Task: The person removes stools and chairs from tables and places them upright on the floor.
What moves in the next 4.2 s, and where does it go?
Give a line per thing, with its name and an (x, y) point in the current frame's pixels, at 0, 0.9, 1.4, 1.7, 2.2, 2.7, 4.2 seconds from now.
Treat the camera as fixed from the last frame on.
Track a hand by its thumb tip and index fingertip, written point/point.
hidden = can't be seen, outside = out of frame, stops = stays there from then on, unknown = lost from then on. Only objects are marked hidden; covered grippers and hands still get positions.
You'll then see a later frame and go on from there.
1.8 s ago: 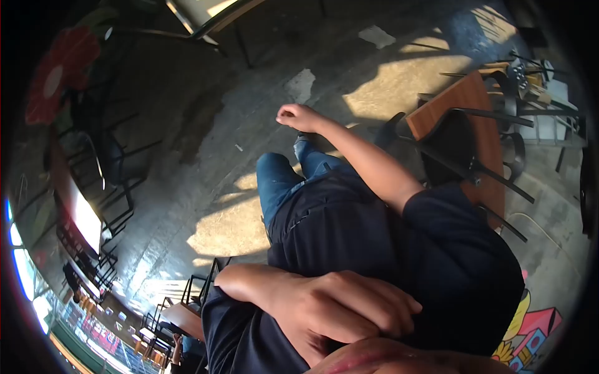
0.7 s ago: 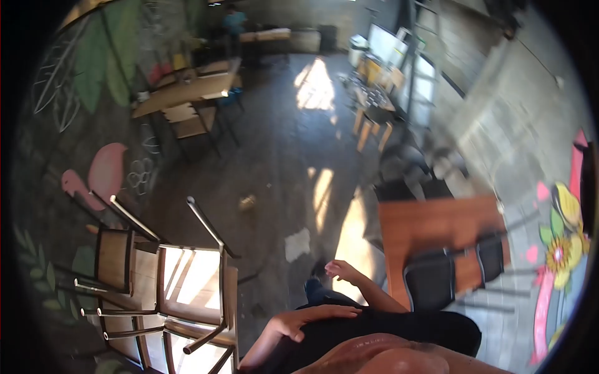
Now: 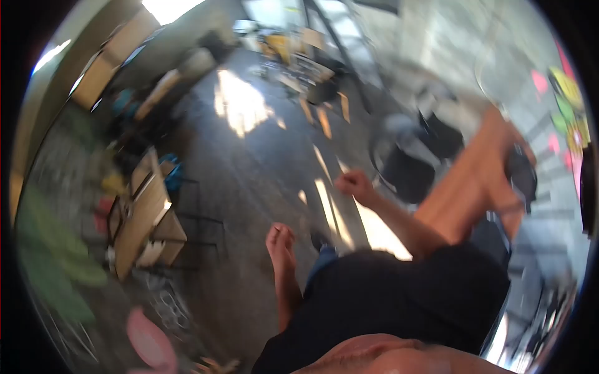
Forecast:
black plastic chair: (405, 173) (409, 170) (409, 172) (399, 157) (353, 160) (362, 164) (449, 202)
left hand: (285, 229)/(287, 233) (327, 103)/(332, 103) (314, 91)/(316, 91) (340, 107)/(337, 113) (377, 106)/(368, 107) (322, 152)/(326, 154) (408, 118)/(421, 121)
right hand: (336, 183)/(344, 191) (388, 138)/(385, 147) (398, 150)/(388, 154) (373, 139)/(366, 142) (293, 146)/(298, 144) (323, 101)/(336, 110) (412, 189)/(408, 206)

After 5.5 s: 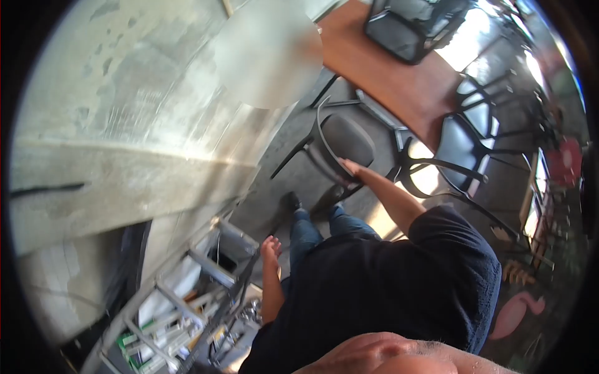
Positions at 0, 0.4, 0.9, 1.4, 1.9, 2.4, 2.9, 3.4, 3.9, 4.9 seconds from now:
black plastic chair: (344, 142) (357, 166) (345, 176) (374, 168) (364, 152) (352, 82) (366, 64) (371, 71) stops
left hand: (271, 240)/(272, 235) (270, 149)/(283, 156) (320, 167)/(313, 170) (331, 218)/(332, 198) (246, 153)/(213, 148) (265, 29)/(262, 41) (295, 24)/(290, 25) (395, 234)/(398, 231) (445, 295)/(447, 295) (502, 305)/(499, 304)
right hand: (334, 163)/(334, 172) (354, 233)/(346, 239) (400, 239)/(407, 236) (340, 221)/(353, 221) (441, 167)/(440, 181) (418, 95)/(410, 109) (394, 102)/(406, 102) (405, 276)/(405, 273) (420, 326)/(419, 323) (469, 325)/(468, 323)

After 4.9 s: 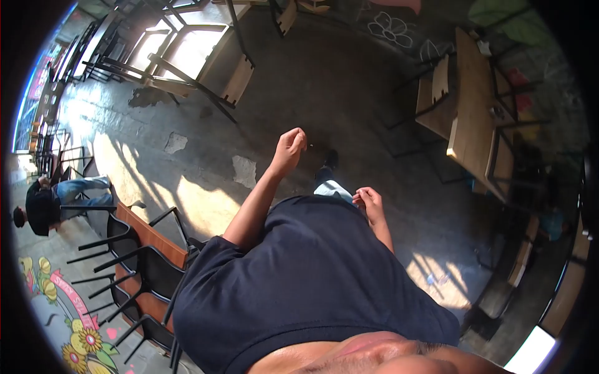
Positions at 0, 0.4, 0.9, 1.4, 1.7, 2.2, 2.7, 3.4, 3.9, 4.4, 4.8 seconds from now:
wooden chair with black metal frame: (195, 54) (195, 54) (195, 54) (192, 44) (201, 21) (239, 40) (255, 94) (262, 46) (269, 45) (263, 23) (241, 27)
left hand: (304, 133)/(304, 143) (270, 57)/(274, 69) (238, 4)/(220, 6) (231, 5)/(231, 10) outside outside/(283, 6) (293, 165)/(294, 164) (300, 29)/(295, 29) (299, 30)/(296, 26) (282, 36)/(278, 29) (241, 46)/(238, 41)
right hand: (363, 189)/(358, 191) (386, 49)/(384, 50) (320, 29)/(320, 31) (314, 15)/(315, 17) (310, 20)/(308, 19) (325, 13)/(320, 14) (323, 8)/(318, 8) (306, 23)/(306, 24) (318, 12)/(313, 13) (302, 0)/outside (262, 4)/(262, 1)

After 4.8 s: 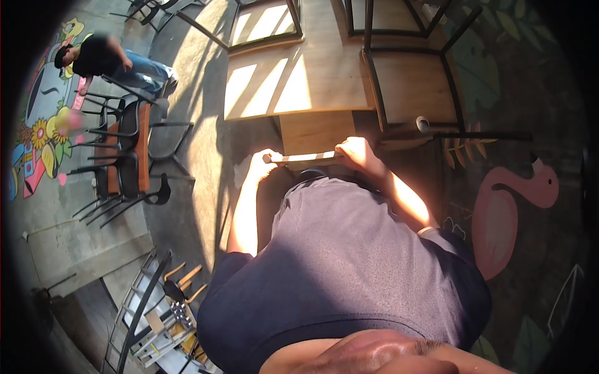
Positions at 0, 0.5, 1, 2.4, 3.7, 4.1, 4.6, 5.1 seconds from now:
wooden chair with black metal frame: (316, 133) (293, 128) (282, 125) (305, 131) stops
wooden chair with black metal frame: (414, 91) (414, 91) (414, 91) (414, 91) (491, 133) (468, 195) (397, 261) (346, 236)
left hand: (276, 164)/(278, 158) (264, 130)/(264, 126) (255, 123)/(255, 121) (407, 195)/(414, 192) (524, 181)/(509, 181) (488, 302)/(480, 294) (350, 337)/(351, 332) (301, 275)/(302, 271)
right hand: (339, 156)/(344, 153) (320, 127)/(325, 127) (310, 120)/(314, 120) (420, 254)/(423, 250) (496, 205)/(491, 203) (504, 218)/(495, 213) (495, 257)/(489, 246) (428, 283)/(431, 279)

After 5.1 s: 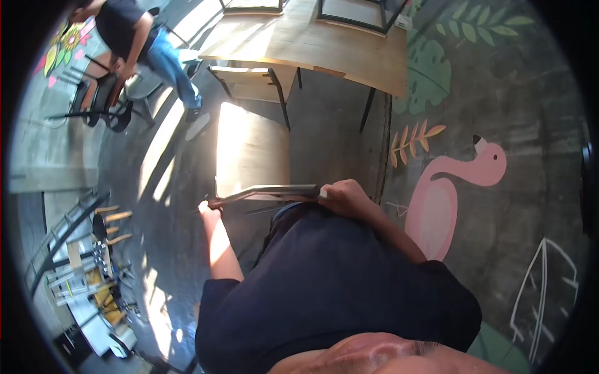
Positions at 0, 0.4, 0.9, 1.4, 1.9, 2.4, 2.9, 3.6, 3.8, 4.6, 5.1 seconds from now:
wooden chair with black metal frame: (253, 154) (271, 146) (327, 144) (345, 144) (328, 118) (322, 90) (322, 84) (321, 94) (344, 91) stops
left hand: (204, 199)/(206, 197) (284, 194)/(288, 180) (346, 190)/(343, 182) (360, 190)/(356, 182) (296, 149)/(302, 142) (299, 110)/(297, 101) (311, 86)/(304, 79) (252, 114)/(254, 116) (214, 120)/(218, 122) (133, 122)/(132, 120) (120, 62)/(117, 65)
right hand: (323, 201)/(327, 196) (303, 194)/(306, 190) (356, 194)/(359, 189) (348, 183)/(343, 194) (312, 156)/(318, 163) (310, 119)/(315, 133) (318, 105)/(324, 112) (324, 100)/(328, 104) (303, 61)/(306, 68) (170, 73)/(175, 76) (166, 8)/(169, 12)

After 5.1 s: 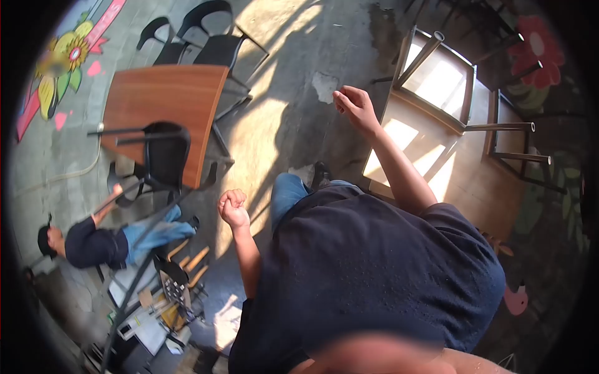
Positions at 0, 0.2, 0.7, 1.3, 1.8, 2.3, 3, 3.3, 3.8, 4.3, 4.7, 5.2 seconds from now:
wooden chair with black metal frame: (437, 79) (437, 79) (437, 79) (437, 79) (437, 79) (440, 79) (405, 7) outside outside outside outside (426, 15)
left hand: (235, 197)/(234, 206) (234, 137)/(229, 146) outside outside outside outside unknown
right hand: (335, 94)/(340, 106) (334, 64)/(336, 75) outside/(354, 5) outside/(407, 3) (403, 3)/(407, 13) (368, 3)/(366, 7) outside outside outside outside outside outside

